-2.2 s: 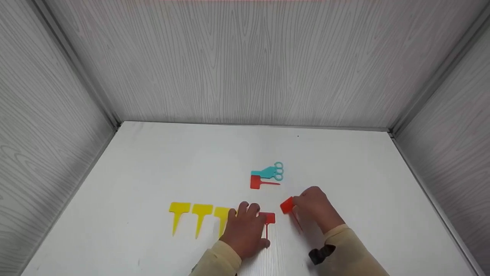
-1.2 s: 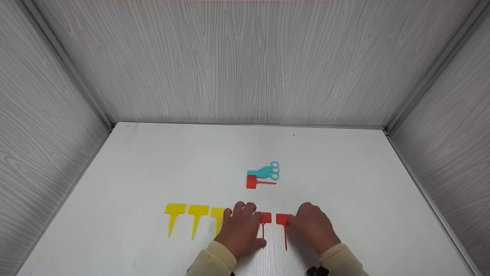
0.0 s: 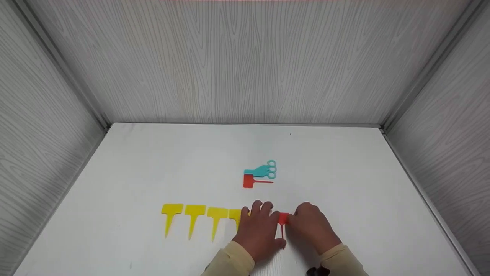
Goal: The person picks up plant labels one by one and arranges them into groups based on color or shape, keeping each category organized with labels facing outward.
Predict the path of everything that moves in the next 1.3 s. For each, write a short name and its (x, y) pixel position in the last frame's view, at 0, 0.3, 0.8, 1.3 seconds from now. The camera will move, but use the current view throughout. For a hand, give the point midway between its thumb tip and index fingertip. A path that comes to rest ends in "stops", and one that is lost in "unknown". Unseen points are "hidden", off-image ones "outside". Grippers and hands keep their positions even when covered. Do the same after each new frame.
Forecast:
right hand: (289, 215) (290, 216) (285, 204) (262, 180)

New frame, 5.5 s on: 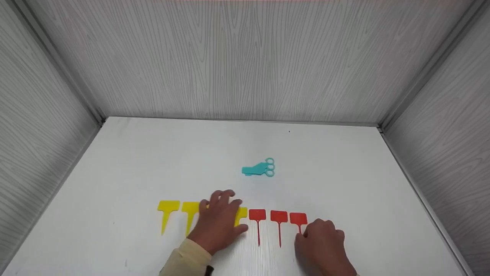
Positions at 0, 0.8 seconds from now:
left hand: (242, 211) (162, 204)

